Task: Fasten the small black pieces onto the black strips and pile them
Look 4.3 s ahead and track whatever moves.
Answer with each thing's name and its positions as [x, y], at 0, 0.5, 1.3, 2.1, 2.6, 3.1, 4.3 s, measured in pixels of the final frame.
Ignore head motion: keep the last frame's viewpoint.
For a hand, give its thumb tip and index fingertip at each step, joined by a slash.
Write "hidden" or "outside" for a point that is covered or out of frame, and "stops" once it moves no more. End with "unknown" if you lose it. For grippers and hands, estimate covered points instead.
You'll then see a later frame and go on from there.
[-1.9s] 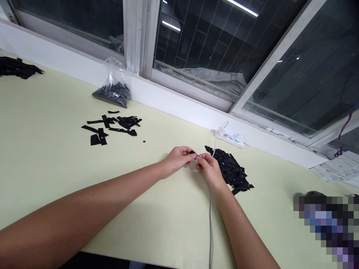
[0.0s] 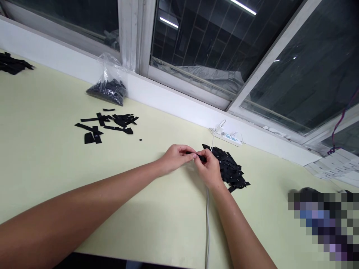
black fabric strip: [199, 156] [198, 155] [193, 148] [189, 147] [190, 149] [189, 149] [195, 159]
small round black piece: hidden hidden [182, 160] [183, 160] [185, 163] [187, 159] [195, 155]
left hand: [197, 156]/[196, 154] [194, 155]/[193, 155] [189, 146]/[187, 146] [184, 145]/[186, 147] [184, 147]/[186, 149] [185, 148]/[187, 150] [191, 156]/[193, 157]
right hand: [196, 156]/[196, 157] [195, 155]/[195, 154] [193, 156]/[194, 151] [186, 162]/[183, 161] [188, 165]/[186, 166] [192, 163]/[189, 160] [195, 155]/[197, 155]

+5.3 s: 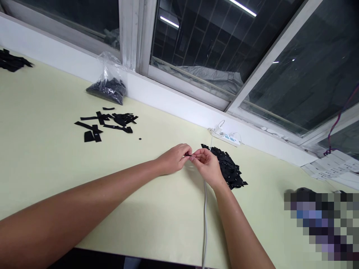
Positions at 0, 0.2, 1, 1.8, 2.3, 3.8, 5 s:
black fabric strip: [128, 129] [128, 129] [128, 129] [128, 129] [128, 129] hidden [188, 159]
left hand: [189, 157]/[190, 157] [189, 157]/[190, 157] [191, 153]/[190, 152] [188, 150]/[176, 151] [177, 154]/[176, 156] unknown
right hand: [189, 158]/[194, 156] [189, 158]/[194, 156] [202, 151]/[204, 149] [224, 156]/[232, 163] [216, 158]/[208, 158] [204, 155]/[203, 155] [189, 158]/[187, 156]

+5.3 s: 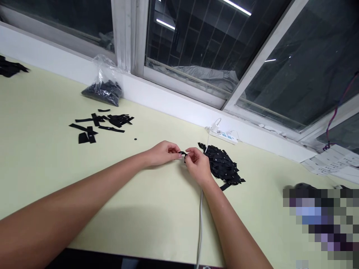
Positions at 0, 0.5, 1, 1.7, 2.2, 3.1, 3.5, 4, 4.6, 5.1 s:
left hand: [183, 156]/[180, 157] [183, 156]/[180, 161] [178, 147]/[180, 147] [179, 157]/[184, 159] [178, 157]/[179, 159] [178, 151]/[181, 148] [181, 155]/[183, 155] [177, 146]/[182, 146] [183, 154]/[186, 155] [182, 153]/[184, 154]
right hand: [186, 158]/[184, 152] [182, 156]/[184, 159] [184, 153]/[185, 156] [182, 157]/[179, 157] [180, 159]/[176, 157] [183, 155]/[183, 159] [182, 153]/[186, 156] [188, 152]/[189, 152] [188, 151]/[188, 150] [185, 152]/[184, 152]

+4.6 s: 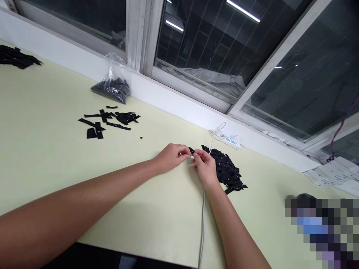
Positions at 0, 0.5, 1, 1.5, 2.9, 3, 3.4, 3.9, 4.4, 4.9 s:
black fabric strip: [192, 151] [190, 154] [189, 154] [188, 154] [182, 141] [182, 142] [185, 146] [194, 157] [192, 160] [192, 161]
small round black piece: hidden hidden hidden hidden [176, 162] [177, 162] [178, 163] [199, 150] [192, 153] hidden
left hand: [189, 155]/[191, 157] [187, 154]/[189, 156] [186, 156]/[189, 154] [187, 155]/[188, 156] [180, 143]/[181, 144] [180, 143]/[181, 145] [181, 147]/[184, 148] [189, 158]/[191, 160] stops
right hand: [193, 153]/[192, 152] [190, 154]/[189, 154] [189, 156]/[188, 154] [189, 156]/[188, 155] [179, 164]/[176, 164] [180, 165]/[177, 165] [182, 166]/[180, 167] [202, 152]/[201, 152] [192, 154]/[193, 154] [192, 156]/[192, 154]

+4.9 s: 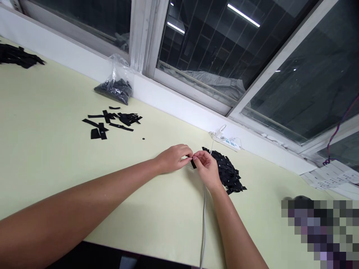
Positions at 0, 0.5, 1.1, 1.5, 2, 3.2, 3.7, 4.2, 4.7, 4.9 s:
black fabric strip: [194, 162] [192, 160] [191, 161] [191, 156] [194, 154] hidden hidden hidden hidden hidden
left hand: [190, 158]/[191, 160] [190, 158]/[190, 158] [189, 160]/[189, 160] [190, 155]/[190, 157] [191, 155]/[190, 154] [187, 151]/[182, 152] [147, 135]/[150, 133] [160, 140]/[164, 145] [157, 133]/[158, 135] [127, 124]/[121, 116]
right hand: [193, 157]/[194, 156] [192, 159]/[193, 156] [190, 159]/[192, 157] [192, 158]/[194, 156] [197, 154]/[199, 155] [219, 154]/[223, 163] [217, 153]/[213, 156] [222, 165]/[221, 162] [212, 163]/[209, 161] [208, 156]/[211, 158]

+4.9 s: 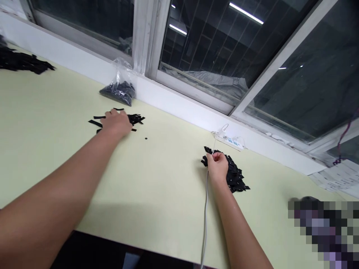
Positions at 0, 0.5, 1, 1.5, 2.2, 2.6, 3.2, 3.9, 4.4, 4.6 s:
black fabric strip: [127, 127] [130, 128] [193, 153] [192, 155] [192, 154] [190, 156] [189, 157] [190, 157] stops
left hand: [131, 124]/[125, 117] [132, 129]/[132, 124] [193, 152]/[195, 152] [195, 156]/[193, 153] [191, 156]/[194, 160] [187, 159]/[189, 164] [186, 156]/[192, 160] [185, 148]/[187, 148] [190, 153]/[192, 152] [189, 155]/[190, 156]
right hand: [210, 155]/[213, 157] [206, 153]/[211, 157] [216, 150]/[222, 163] [194, 155]/[192, 156] [194, 155]/[192, 155] [191, 159]/[187, 156] [189, 158]/[186, 156] [191, 156]/[192, 159] [193, 156]/[193, 156] [192, 157]/[193, 156]

